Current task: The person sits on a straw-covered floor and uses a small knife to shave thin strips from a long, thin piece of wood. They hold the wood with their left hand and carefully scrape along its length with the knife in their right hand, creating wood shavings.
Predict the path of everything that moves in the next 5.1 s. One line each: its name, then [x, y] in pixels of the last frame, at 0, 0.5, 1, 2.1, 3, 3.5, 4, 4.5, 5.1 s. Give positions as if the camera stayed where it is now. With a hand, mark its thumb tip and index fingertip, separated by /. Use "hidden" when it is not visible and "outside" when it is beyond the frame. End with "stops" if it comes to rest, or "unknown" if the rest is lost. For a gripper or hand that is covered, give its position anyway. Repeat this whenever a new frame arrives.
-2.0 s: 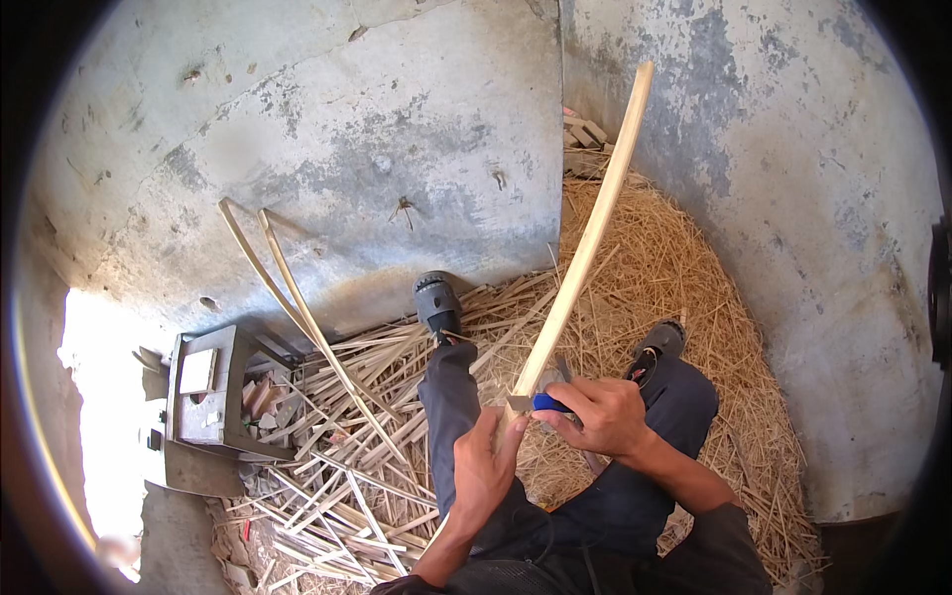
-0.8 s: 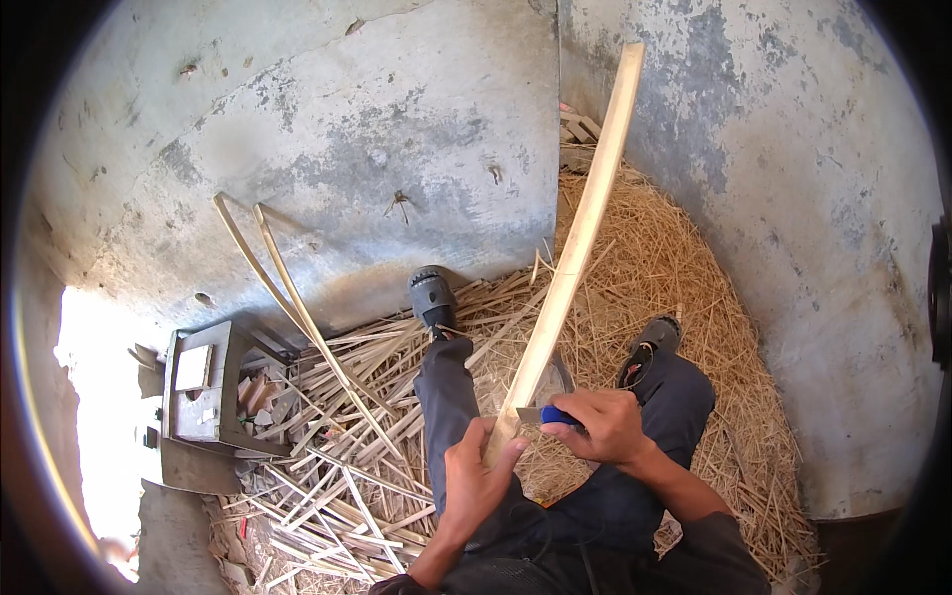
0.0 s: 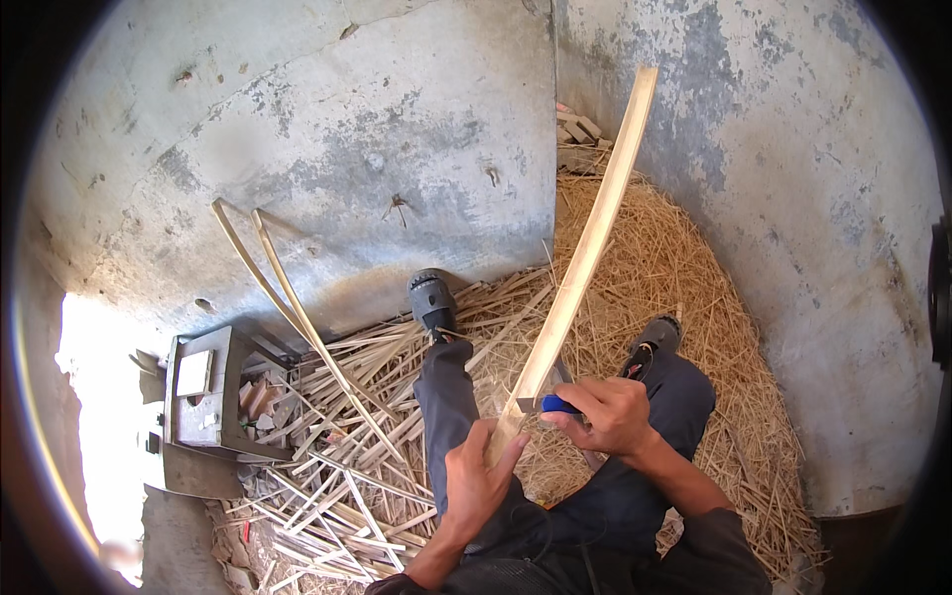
long pale bamboo strip: [570, 295] [569, 358] [532, 343] [536, 329] [541, 301] [561, 274] stops
blue utility knife: [559, 403] [666, 257] [661, 267] [686, 249] [589, 335] [541, 418] stops
left hand: [525, 437]/[501, 433] [509, 483]/[491, 479] [493, 470]/[486, 477] [493, 464]/[480, 465] [495, 447]/[499, 455] [526, 428]/[521, 419] [543, 433]/[520, 398] [545, 426]/[518, 400] [541, 422]/[526, 412]
right hand: [544, 418]/[561, 395] [649, 248]/[653, 247] [646, 266]/[654, 265] [669, 224]/[657, 231] [576, 345]/[581, 328] [534, 431]/[542, 407] [534, 437]/[545, 409] [533, 433]/[547, 410] [535, 429]/[548, 406]

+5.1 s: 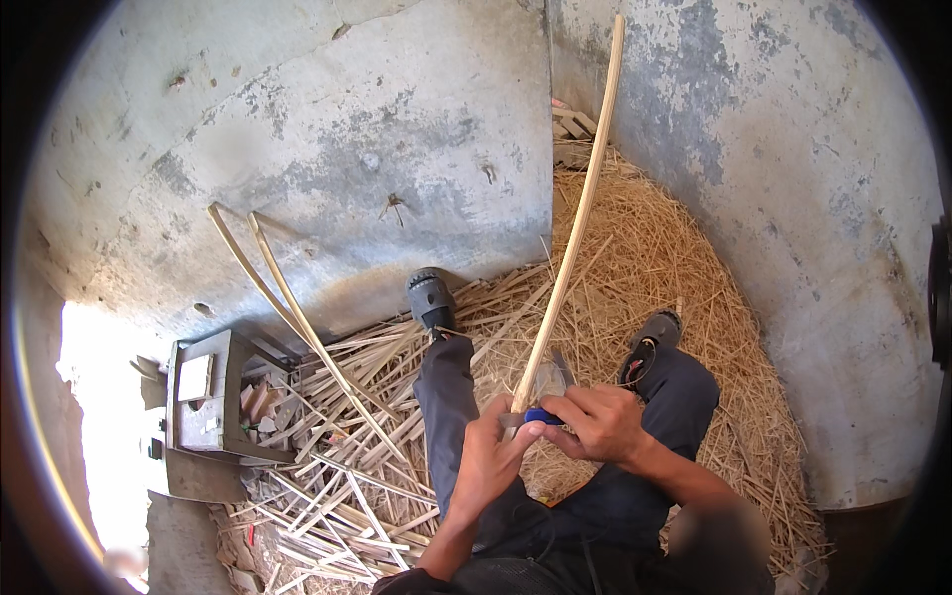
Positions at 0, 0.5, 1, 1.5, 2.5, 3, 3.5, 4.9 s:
long pale bamboo strip: [565, 269] [574, 268] [565, 272] [567, 276] [590, 289] [588, 279] [586, 281] [610, 304]
blue utility knife: [540, 416] [558, 406] [550, 403] [548, 407] [597, 383] [560, 411] [558, 406] [608, 370]
left hand: [542, 421]/[527, 410] [547, 421]/[533, 415] [526, 409]/[520, 409] [525, 414]/[518, 414] [535, 425]/[520, 429] [543, 419]/[521, 414] [535, 412]/[520, 414] [541, 439]/[525, 446]
right hand: [537, 427]/[549, 404] [548, 419]/[559, 394] [540, 416]/[555, 394] [539, 419]/[556, 397] [581, 391]/[591, 369] [546, 426]/[556, 400] [546, 419]/[560, 397] [587, 380]/[602, 361]

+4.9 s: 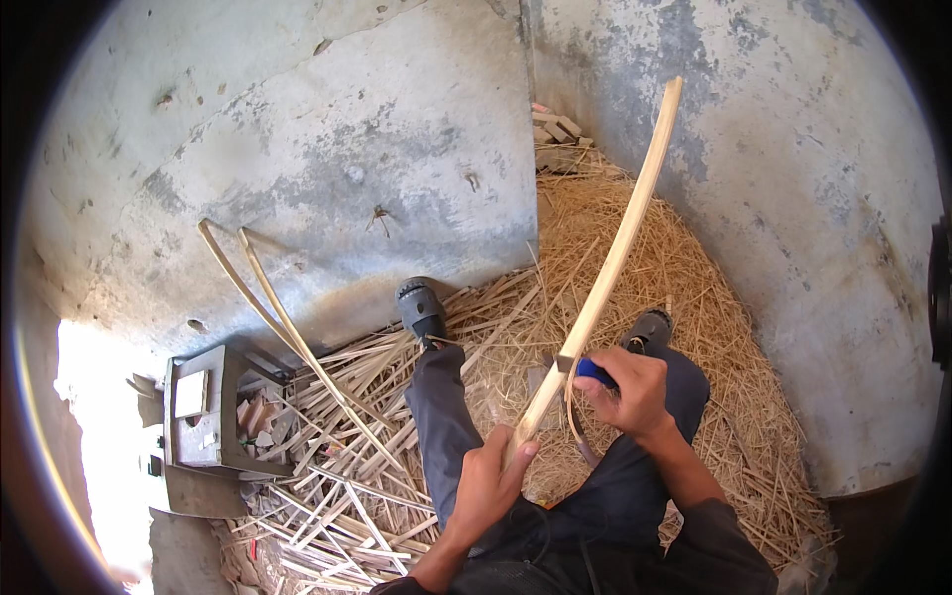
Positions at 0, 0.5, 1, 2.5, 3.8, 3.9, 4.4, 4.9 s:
long pale bamboo strip: [593, 305] [583, 316] [552, 337] [562, 288] [525, 243] [529, 243] [530, 245] [553, 277]
blue utility knife: [593, 370] [594, 356] [597, 305] [616, 282] [530, 394] [529, 394] [530, 391] [653, 250]
left hand: [531, 441]/[515, 449] [521, 456]/[506, 461] [499, 461]/[491, 472] [522, 438]/[515, 440] [530, 405]/[504, 381] [531, 403]/[508, 379] [518, 394]/[509, 385] [518, 430]/[514, 425]
right hand: [572, 381]/[588, 362] [576, 364]/[596, 348] [579, 316]/[595, 299] [581, 290]/[574, 278] [523, 410]/[527, 379] [521, 409]/[527, 381] [524, 404]/[528, 379] [635, 241]/[643, 243]

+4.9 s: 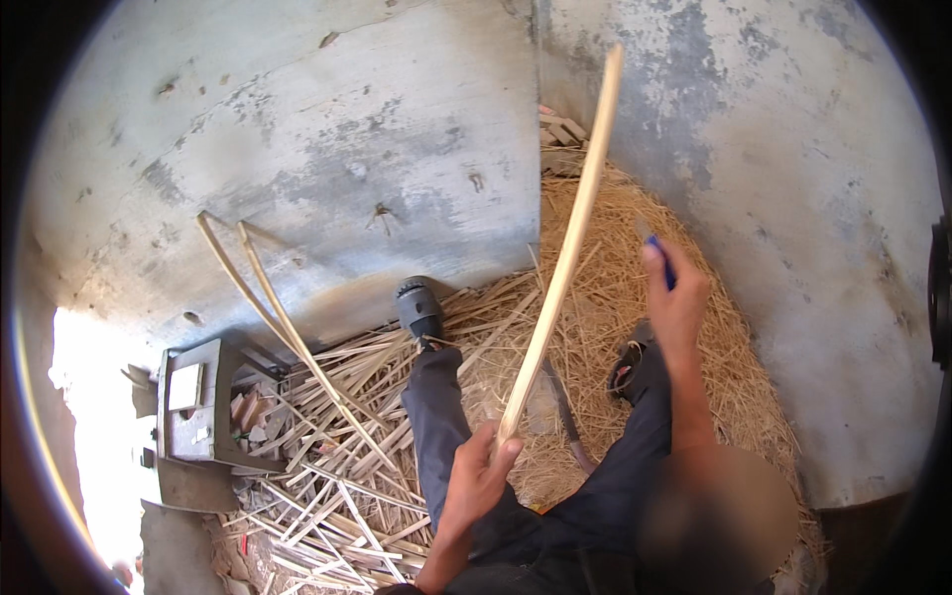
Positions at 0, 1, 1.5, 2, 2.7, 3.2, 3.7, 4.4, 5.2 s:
long pale bamboo strip: [559, 283] [552, 255] [547, 260] [555, 270] [567, 276] [569, 278] [573, 283] [569, 298] [541, 345]
blue utility knife: [660, 260] [536, 408] [537, 399] [570, 355] [593, 341] [591, 345] [583, 349] [597, 329] [624, 207]
left hand: [518, 436]/[513, 431] [533, 410]/[519, 394] [529, 410]/[523, 405] [522, 415]/[522, 412] [512, 419]/[521, 409] [515, 414]/[523, 406] [520, 423]/[521, 413] [511, 442]/[505, 434] [489, 478]/[489, 475]
right hand: [643, 251]/[651, 253] [530, 420]/[533, 396] [528, 408]/[538, 386] [552, 363]/[565, 343] [574, 350]/[589, 332] [573, 354]/[584, 334] [565, 361]/[577, 340] [578, 337]/[593, 319] [607, 207]/[614, 200]

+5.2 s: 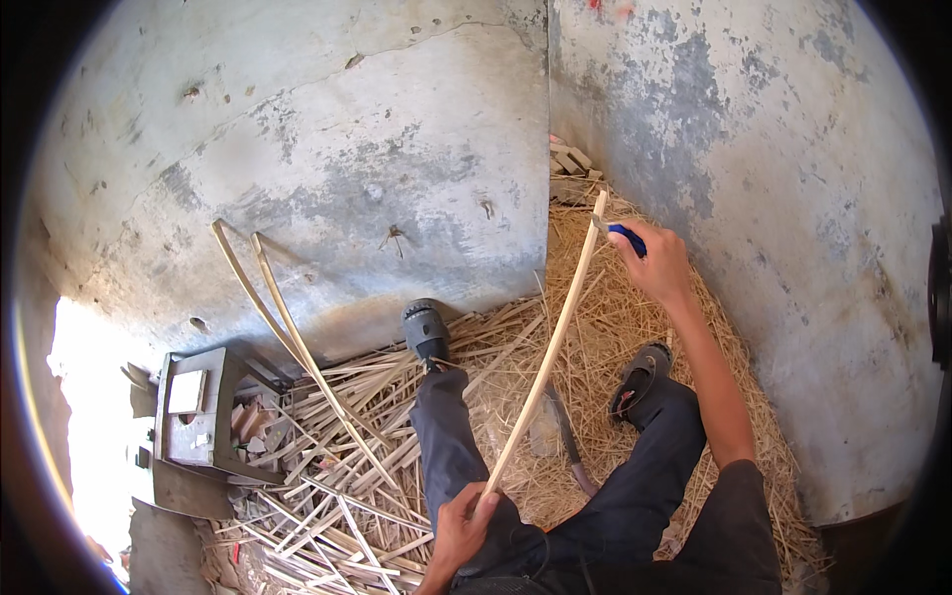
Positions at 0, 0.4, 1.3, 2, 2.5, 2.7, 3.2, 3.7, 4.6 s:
long pale bamboo strip: [546, 367] [526, 375] [481, 396] [548, 340] [589, 318] [590, 317] [587, 302] [585, 280] [585, 279]
blue utility knife: [626, 235] [594, 236] [625, 217] [617, 307] [630, 331] [636, 327] [606, 378] [554, 435] [560, 432]
left hand: [494, 495]/[493, 492] [481, 500]/[487, 503] [452, 515]/[460, 517] [510, 463]/[496, 441] [536, 455]/[518, 422] [540, 458]/[528, 426] [534, 452]/[529, 439] [544, 451]/[531, 428] [542, 446]/[532, 431]
right hand: [611, 235]/[617, 229] [581, 238]/[587, 231] [610, 215]/[617, 216] [596, 314]/[590, 307] [590, 343]/[590, 322] [593, 339]/[593, 321] [592, 391]/[592, 371] [545, 450]/[557, 421] [548, 447]/[557, 421]

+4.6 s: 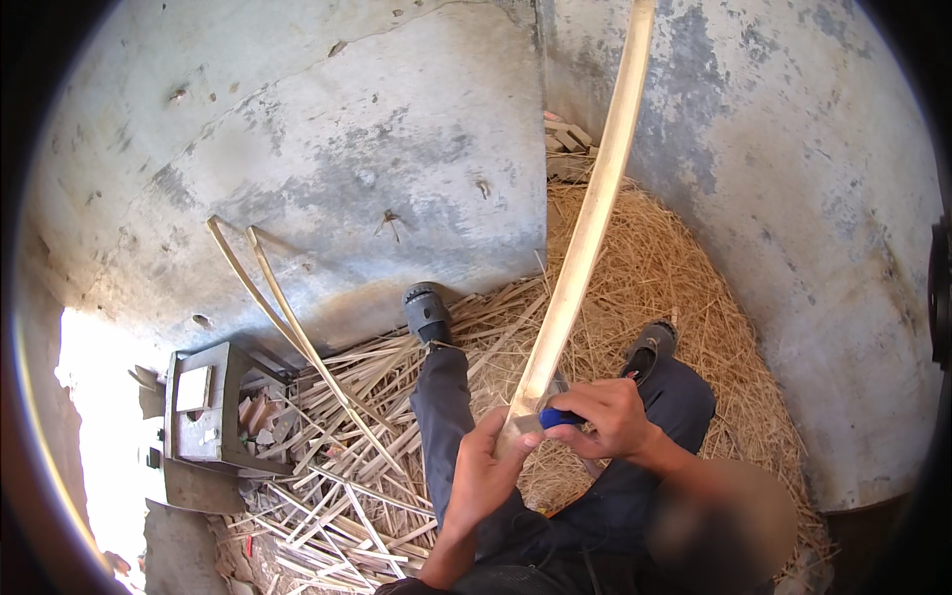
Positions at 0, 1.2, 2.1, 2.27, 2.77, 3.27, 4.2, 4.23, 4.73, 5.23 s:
long pale bamboo strip: [580, 257] [591, 263] [596, 314] [579, 299] [566, 273] [580, 319] [566, 285] [565, 286] [566, 328] [541, 349]
blue utility knife: [556, 418] [564, 401] [672, 277] [613, 355] [550, 408] [648, 293] [545, 419] [545, 419] [610, 321] [609, 271]
left hand: [538, 432]/[529, 416] [543, 433]/[515, 444] [530, 471]/[516, 469] [530, 458]/[515, 456] [528, 440]/[502, 444] [528, 471]/[504, 476] [522, 444]/[516, 434] [522, 444]/[517, 434] [518, 467]/[510, 457] [499, 483]/[494, 490]
right hand: [544, 434]/[554, 406] [550, 416]/[564, 390] [654, 270]/[659, 266] [594, 366]/[606, 347] [537, 423]/[551, 400] [636, 286]/[644, 281] [532, 432]/[548, 410] [532, 431]/[548, 409] [585, 338]/[597, 323] [594, 273]/[603, 263]

